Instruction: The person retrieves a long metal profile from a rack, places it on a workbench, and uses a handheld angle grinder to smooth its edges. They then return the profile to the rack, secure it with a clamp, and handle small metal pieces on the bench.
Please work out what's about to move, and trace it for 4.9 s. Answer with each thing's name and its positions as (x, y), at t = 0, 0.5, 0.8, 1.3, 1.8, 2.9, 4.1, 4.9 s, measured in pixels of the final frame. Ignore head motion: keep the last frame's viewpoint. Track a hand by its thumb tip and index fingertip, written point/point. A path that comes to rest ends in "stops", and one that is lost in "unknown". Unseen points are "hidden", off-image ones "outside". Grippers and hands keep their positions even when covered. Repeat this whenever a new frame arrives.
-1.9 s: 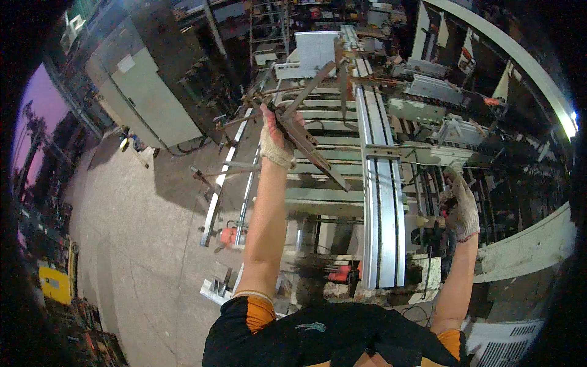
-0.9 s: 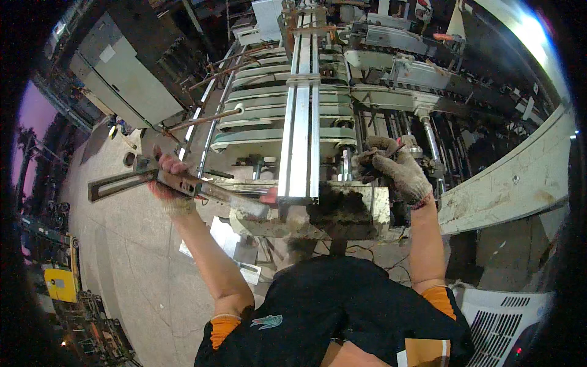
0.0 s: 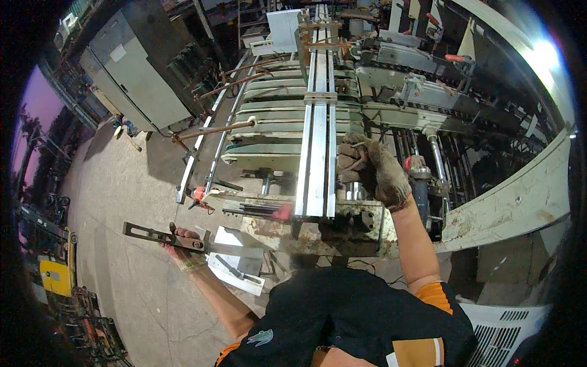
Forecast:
rusty slotted metal bracket: (191, 244) (193, 232) (199, 221) (202, 220) (211, 158) (298, 132) (286, 134) (286, 134)
small dark metal clamp with bolt: (350, 161) (335, 154) (320, 162) (312, 163) (310, 162) (311, 164) (301, 217) (256, 258)
left hand: (158, 242)/(173, 230) (164, 229)/(178, 218) (172, 217)/(187, 208) (175, 214)/(194, 207) (189, 133)/(206, 137) (292, 117)/(288, 123) (287, 207)/(290, 195) (246, 252)/(252, 244)
right hand: (373, 141)/(349, 137) (353, 140)/(337, 133) (328, 146)/(320, 136) (317, 151)/(313, 141) (315, 159)/(312, 144) (314, 170)/(315, 153) (308, 227)/(299, 200) (258, 253)/(260, 241)

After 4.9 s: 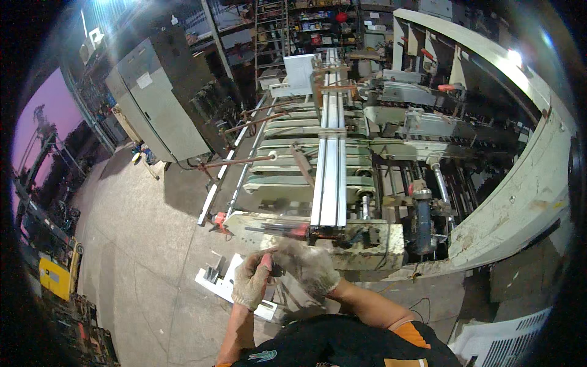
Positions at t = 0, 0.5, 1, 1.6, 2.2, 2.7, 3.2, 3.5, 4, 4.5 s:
small dark metal clamp with bolt: (275, 263) (220, 280) (220, 285) (226, 283) (244, 272) (250, 274) (244, 274) (243, 282) (250, 299) (241, 297)
left hand: (267, 258)/(272, 253) (210, 270)/(220, 272) (200, 273)/(220, 281) (226, 288)/(222, 278) (240, 280)/(239, 269) (250, 281)/(245, 269) (242, 279)/(243, 274) (232, 271)/(245, 278) (244, 293)/(251, 297) (235, 293)/(244, 298)
right hand: (278, 258)/(280, 248) (227, 272)/(227, 264) (223, 267)/(226, 272) (227, 277)/(229, 277) (244, 272)/(248, 269) (252, 266)/(252, 264) (246, 270)/(250, 268) (242, 270)/(247, 269) (250, 287)/(256, 282) (268, 291)/(274, 288)

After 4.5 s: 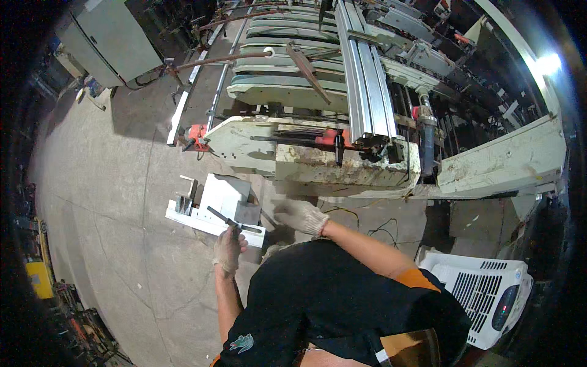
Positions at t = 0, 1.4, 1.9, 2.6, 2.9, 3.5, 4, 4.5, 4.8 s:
small dark metal clamp with bolt: (237, 228) (231, 222) (253, 225) (244, 229) (238, 235) (233, 249) (248, 229) (251, 219) (249, 218)
left hand: (230, 226)/(239, 229) (216, 224)/(223, 218) (251, 222)/(250, 220) (241, 224)/(246, 227) (237, 225)/(242, 229) (231, 238)/(234, 237) (243, 218)/(249, 220) (245, 211)/(253, 222) (243, 211)/(248, 213)
right hand: (277, 217)/(279, 212) (260, 226)/(254, 214) (260, 227)/(258, 218) (251, 222)/(249, 211) (186, 243)/(180, 233) (137, 264)/(130, 258) (247, 223)/(248, 209) (251, 225)/(248, 211) (253, 219)/(252, 212)

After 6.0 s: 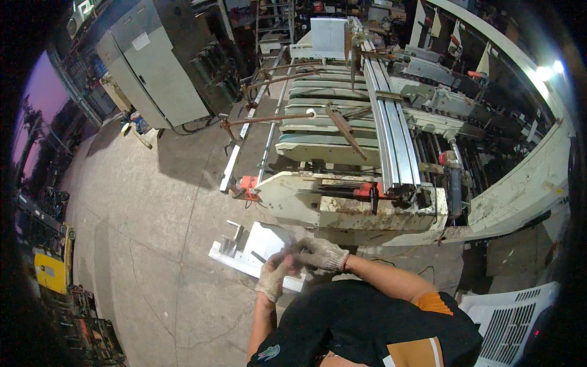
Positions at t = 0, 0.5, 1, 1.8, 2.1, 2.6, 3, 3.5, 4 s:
left hand: (289, 258)/(290, 253) (283, 253)/(294, 261) (293, 260)/(291, 256) (286, 250)/(289, 256) (287, 247)/(287, 252) (291, 245)/(292, 252) (292, 248)/(296, 256) (302, 253)/(301, 258) (307, 257)/(305, 260)
right hand: (291, 258)/(294, 252) (292, 259)/(294, 249) (295, 260)/(292, 252) (293, 257)/(282, 247) (296, 255)/(287, 246) (297, 255)/(288, 250) (298, 255)/(290, 252) (301, 253)/(292, 250) (301, 252)/(296, 251)

